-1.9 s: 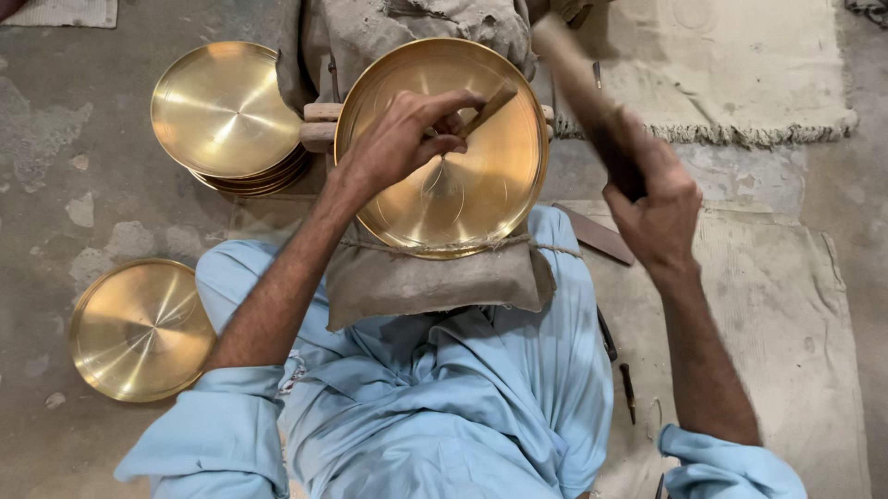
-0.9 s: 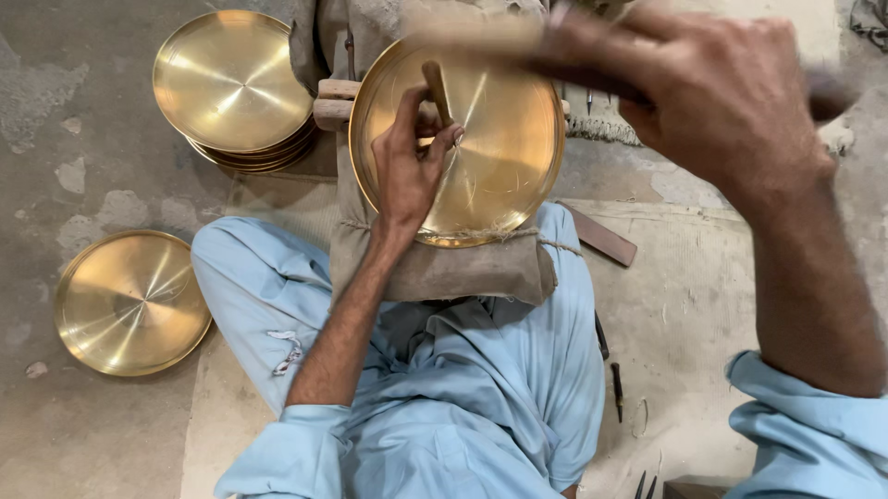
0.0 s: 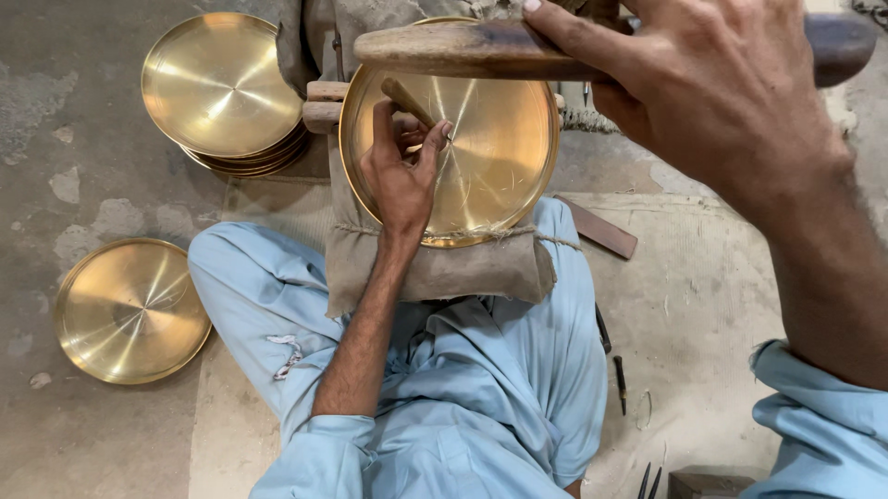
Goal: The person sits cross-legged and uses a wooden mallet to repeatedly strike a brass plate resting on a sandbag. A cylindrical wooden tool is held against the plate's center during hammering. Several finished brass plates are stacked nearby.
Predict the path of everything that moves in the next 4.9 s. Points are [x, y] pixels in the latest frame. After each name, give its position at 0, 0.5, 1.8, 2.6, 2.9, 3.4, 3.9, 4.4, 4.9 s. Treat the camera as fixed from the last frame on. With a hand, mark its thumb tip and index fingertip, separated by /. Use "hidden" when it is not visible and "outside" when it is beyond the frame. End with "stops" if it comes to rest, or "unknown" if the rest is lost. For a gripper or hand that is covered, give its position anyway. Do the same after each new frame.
long wooden mallet stick: [604, 50] [591, 25] [632, 83] [589, 186] [625, 217] [604, 211] [587, 181] [663, 142] [645, 154]
cylindrical wooden-handled chisel: [415, 107] [417, 101] [472, 89] [506, 136] [483, 87] [480, 97] [496, 109] [498, 115] [500, 120]
left hand: [447, 124]/[414, 105] [447, 120]/[421, 93] [462, 133]/[466, 79] [473, 148]/[506, 126] [465, 114]/[489, 69] [462, 124]/[482, 79] [470, 136]/[497, 93] [471, 141]/[499, 100] [472, 144]/[501, 106]
right hand: [594, 75]/[557, 22] [573, 58]/outside [613, 123]/[624, 31] [590, 234]/[621, 180] [598, 256]/[640, 204] [583, 249]/[599, 218] [588, 224]/[611, 171] [629, 201]/[669, 146] [619, 194]/[669, 140]

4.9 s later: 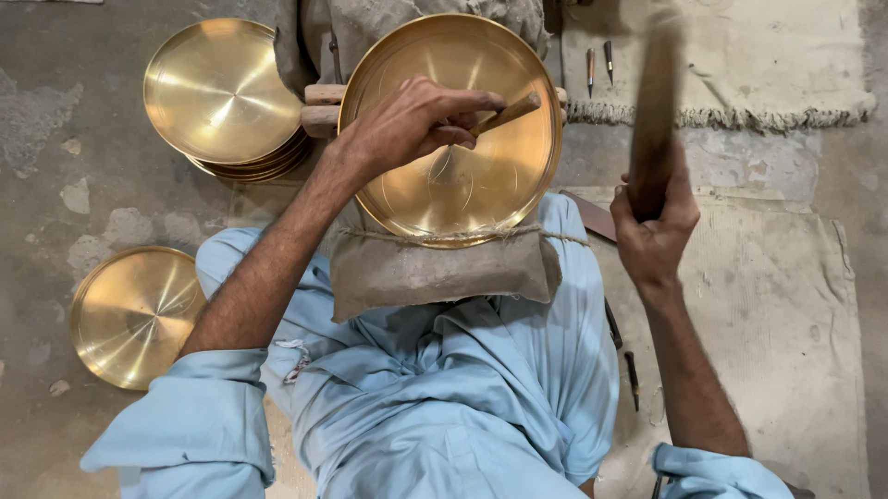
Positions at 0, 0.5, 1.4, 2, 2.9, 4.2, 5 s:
long wooden mallet stick: [652, 146] [652, 139] [609, 145] [621, 133] [673, 113] [650, 99] [630, 93]
cylindrical wooden-handled chisel: [502, 116] [500, 115] [497, 111] [502, 112] [495, 117] [485, 112] [470, 114]
left hand: [475, 142]/[503, 102] [472, 142]/[501, 100] [469, 140]/[496, 93] [470, 143]/[500, 92] [470, 147]/[496, 97] [461, 148]/[484, 93] [456, 149]/[467, 94]
right hand: [627, 187]/[677, 131] [632, 177]/[681, 116] [620, 190]/[628, 120] [641, 177]/[652, 110] [640, 163]/[700, 90] [643, 144]/[676, 68] [640, 128]/[657, 66]

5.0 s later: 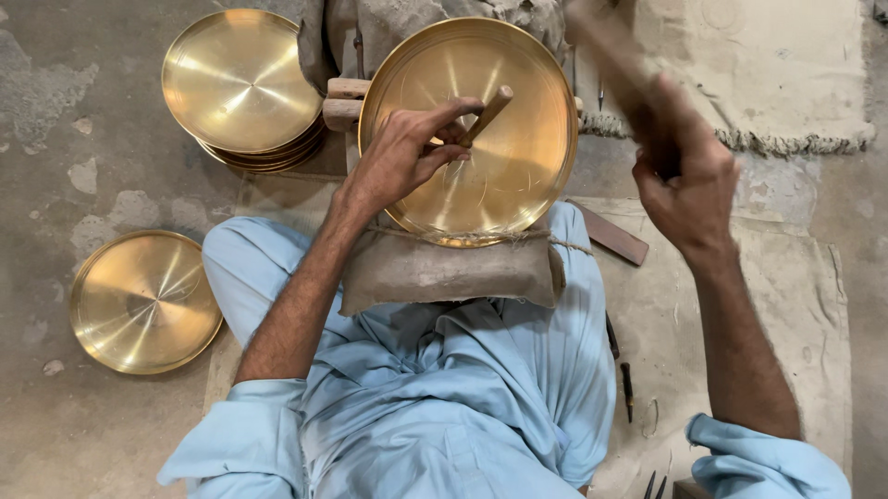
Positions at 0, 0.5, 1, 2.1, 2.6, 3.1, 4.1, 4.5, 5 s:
long wooden mallet stick: [642, 108] [620, 113] [610, 114] [611, 92] [643, 76] [619, 67] [615, 107] [615, 101] [625, 82]
cylindrical wooden-handled chisel: [484, 118] [484, 116] [482, 119] [481, 117] [473, 117] [471, 118] [466, 123] [458, 126] [457, 131]
left hand: [468, 152]/[483, 99] [469, 147]/[486, 101] [466, 152]/[478, 104] [467, 154]/[477, 108] [464, 155]/[471, 106] [465, 158]/[468, 107] [463, 163]/[462, 115] [462, 163]/[457, 114] [460, 168]/[454, 119]
right hand: [649, 142]/[670, 83] [641, 161]/[645, 91] [642, 143]/[632, 86] [637, 124]/[626, 56] [640, 130]/[651, 56] [632, 107]/[638, 24] [647, 144]/[610, 82] [643, 138]/[611, 82] [634, 120]/[630, 69]

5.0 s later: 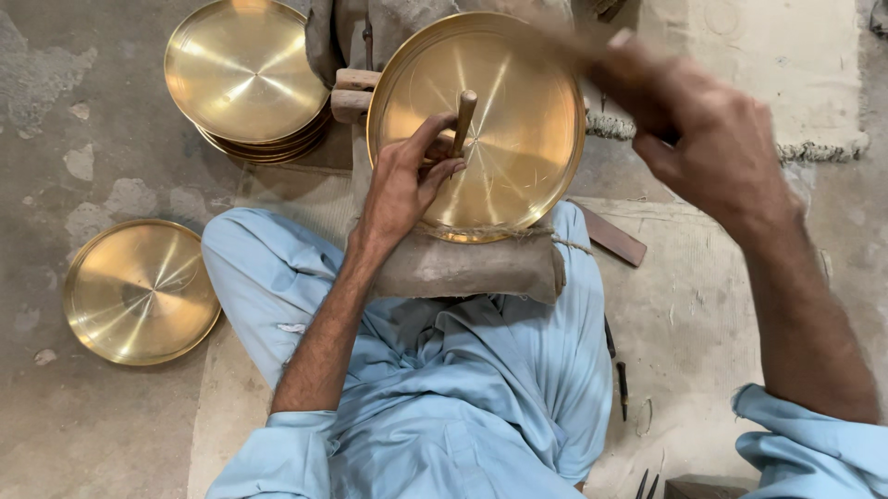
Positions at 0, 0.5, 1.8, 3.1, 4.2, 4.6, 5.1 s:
long wooden mallet stick: [631, 83] [653, 71] [622, 94] [612, 78] [620, 93] [611, 63] [595, 64]
cylindrical wooden-handled chisel: [462, 128] [466, 130] [456, 134] [449, 142] [444, 156] stops
left hand: [464, 164]/[459, 116] [464, 165]/[465, 118] [458, 169]/[451, 124] [459, 174]/[447, 133] [457, 181]/[443, 144] stops
right hand: [638, 122]/[637, 70] [657, 111]/[660, 37] [637, 115]/[598, 61] [625, 93]/[586, 35] [628, 97]/[565, 62] [653, 97]/[609, 18] [629, 107]/[590, 24]

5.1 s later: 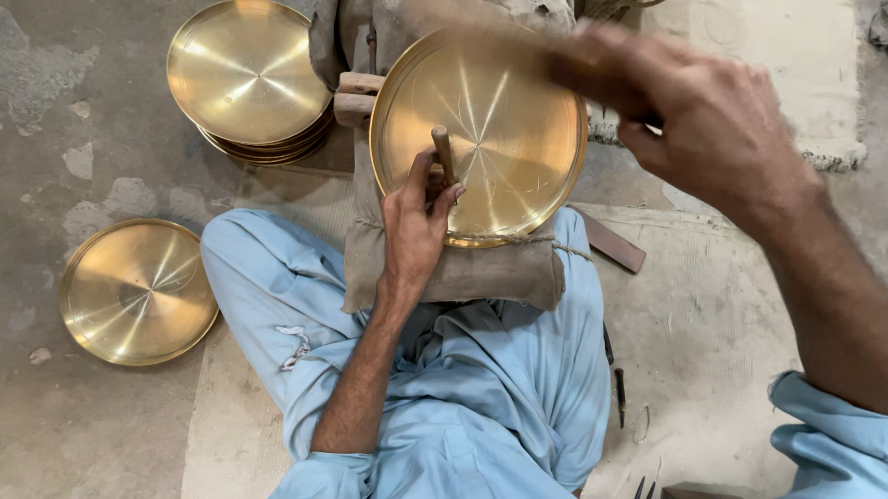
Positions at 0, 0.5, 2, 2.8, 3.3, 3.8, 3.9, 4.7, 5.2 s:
long wooden mallet stick: [597, 72] [593, 73] [591, 88] [560, 74] [596, 92] [611, 98] [568, 85] [596, 92] [616, 94]
cylindrical wooden-handled chisel: [445, 158] [448, 164] [441, 169] [442, 174] [441, 174] [436, 177] stops
left hand: [461, 185]/[444, 150] [463, 188]/[446, 155] [461, 190]/[439, 168] [462, 195]/[440, 175] [460, 195]/[436, 171] [462, 196]/[438, 178] [460, 197]/[432, 175] [463, 200]/[425, 161] [464, 203]/[430, 165]
right hand: [630, 115]/[593, 33] [620, 99]/[583, 21] [595, 87]/[534, 54] [593, 102]/[551, 31] [596, 88]/[533, 60] [588, 102]/[531, 73] [577, 99]/[533, 45] [590, 95]/[527, 57] [592, 91]/[529, 77]

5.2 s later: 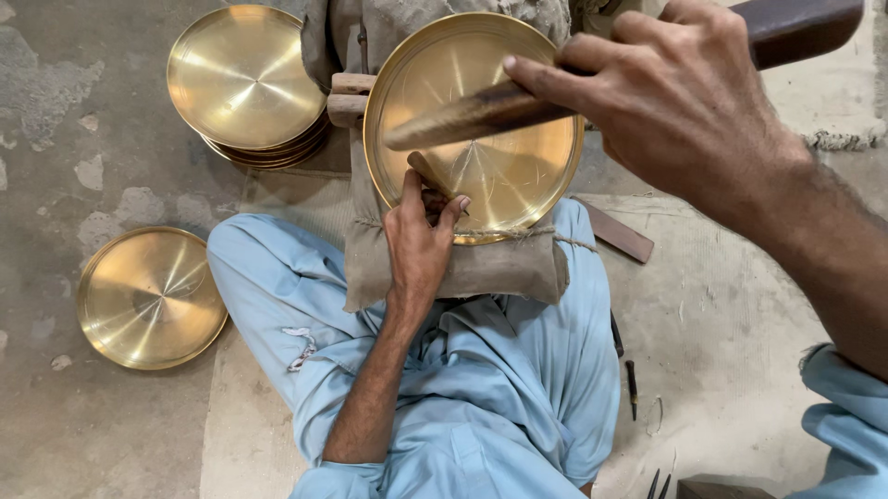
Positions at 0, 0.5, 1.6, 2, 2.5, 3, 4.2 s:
long wooden mallet stick: [610, 80] [621, 87] [653, 69] [637, 59] [617, 47] [611, 30] [626, 30]
cylindrical wooden-handled chisel: [434, 179] [435, 183] [440, 93] [443, 100] stops
left hand: [464, 198]/[429, 162] [467, 202]/[424, 159] [464, 122]/[431, 74] [466, 126]/[439, 87] [466, 126]/[438, 85] [465, 127]/[437, 89] [466, 127]/[438, 96]
right hand: [587, 79]/[522, 68] [593, 91]/[538, 71] [606, 132]/[657, 61] [618, 119]/[659, 23] [625, 69]/outside [601, 44]/outside [589, 24]/outside

